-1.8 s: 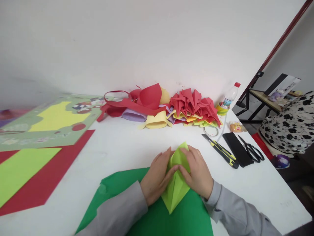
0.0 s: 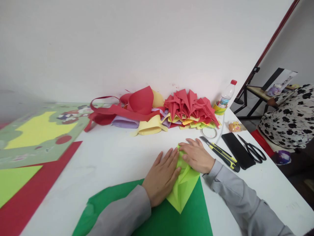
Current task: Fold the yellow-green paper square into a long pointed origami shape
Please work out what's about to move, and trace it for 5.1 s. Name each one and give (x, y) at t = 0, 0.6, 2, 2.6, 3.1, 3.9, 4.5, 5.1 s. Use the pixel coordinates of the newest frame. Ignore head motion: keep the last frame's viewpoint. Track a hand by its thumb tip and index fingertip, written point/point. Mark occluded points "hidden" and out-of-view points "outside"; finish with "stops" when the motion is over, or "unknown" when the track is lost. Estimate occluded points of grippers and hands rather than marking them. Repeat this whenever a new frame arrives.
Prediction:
left hand: (179, 168)/(182, 152) (180, 168)/(182, 153) (179, 170)/(181, 166) (171, 181)/(185, 172) (174, 182)/(186, 174) (176, 178)/(184, 162) (176, 179)/(183, 164) (178, 176)/(181, 160)
right hand: (180, 155)/(177, 151) (182, 150)/(177, 147) (196, 167)/(186, 161) (195, 175)/(189, 164) (192, 182)/(185, 167) (187, 154)/(183, 144) (184, 152)/(180, 143) (183, 152)/(179, 143)

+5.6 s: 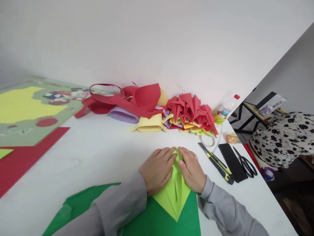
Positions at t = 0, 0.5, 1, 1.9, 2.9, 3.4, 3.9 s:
yellow-green folded origami paper: (176, 184) (174, 184) (170, 188) (166, 196) (165, 197) stops
left hand: (172, 168)/(178, 156) (172, 168)/(176, 155) (171, 163)/(174, 155) (179, 159)/(175, 160) (180, 158)/(176, 161) (180, 159)/(175, 161) (178, 152)/(174, 162)
right hand: (179, 161)/(176, 148) (173, 166)/(175, 149) (179, 161)/(174, 154) (176, 165)/(176, 168) (175, 167)/(176, 171) stops

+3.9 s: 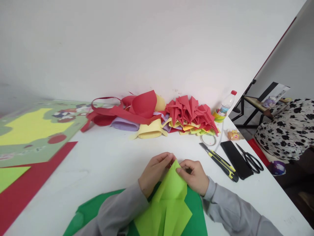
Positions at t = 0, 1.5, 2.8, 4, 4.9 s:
left hand: (177, 154)/(174, 164) (166, 184)/(175, 177) (171, 188)/(179, 172) (173, 188)/(182, 171) (170, 187)/(178, 168)
right hand: (175, 169)/(177, 174) (180, 161)/(179, 163) (177, 177)/(179, 158) (172, 180)/(175, 159) unknown

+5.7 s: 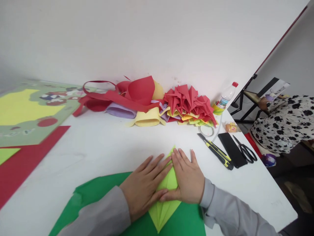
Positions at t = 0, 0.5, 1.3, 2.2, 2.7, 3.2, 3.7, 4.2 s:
yellow-green folded origami paper: (166, 188) (165, 178) (164, 178) (167, 175) (166, 177) stops
left hand: (168, 189)/(174, 165) (167, 184)/(168, 160) (169, 196)/(170, 161) (179, 211)/(170, 165) (166, 184)/(170, 164) (167, 184)/(170, 165) (168, 185)/(170, 165) (169, 187)/(164, 159)
right hand: (156, 202)/(171, 153) (173, 198)/(177, 153) (176, 220)/(165, 188) outside/(160, 197) outside/(159, 206) outside/(161, 215) outside/(161, 215) (168, 214)/(166, 184)

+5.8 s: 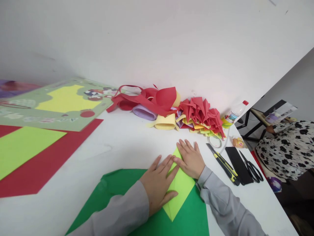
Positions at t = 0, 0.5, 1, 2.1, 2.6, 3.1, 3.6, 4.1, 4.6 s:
left hand: (179, 191)/(180, 167) (180, 193)/(179, 168) (180, 193)/(180, 167) (180, 194)/(179, 169) (176, 195)/(169, 179) (179, 192)/(178, 181) (178, 192)/(178, 181) (179, 195)/(178, 181) (179, 196)/(181, 179)
right hand: (173, 158)/(176, 143) (173, 165)/(175, 148) (175, 161)/(177, 146) (173, 164)/(174, 148) (174, 162)/(175, 146) (172, 163)/(174, 146) (172, 171)/(169, 157) (176, 154)/(173, 144) (180, 179)/(177, 160)

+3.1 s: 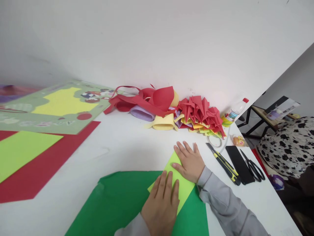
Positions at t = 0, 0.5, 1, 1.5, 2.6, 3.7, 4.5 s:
left hand: (178, 193)/(177, 182) (177, 193)/(177, 182) (178, 196)/(177, 182) (178, 197)/(181, 180) (181, 195)/(180, 180) (180, 207)/(180, 182) (182, 173)/(181, 155)
right hand: (171, 164)/(173, 146) (170, 172)/(167, 158) (174, 155)/(172, 145) (179, 179)/(176, 161) (174, 161)/(178, 146) (183, 183)/(182, 171) (180, 193)/(181, 184)

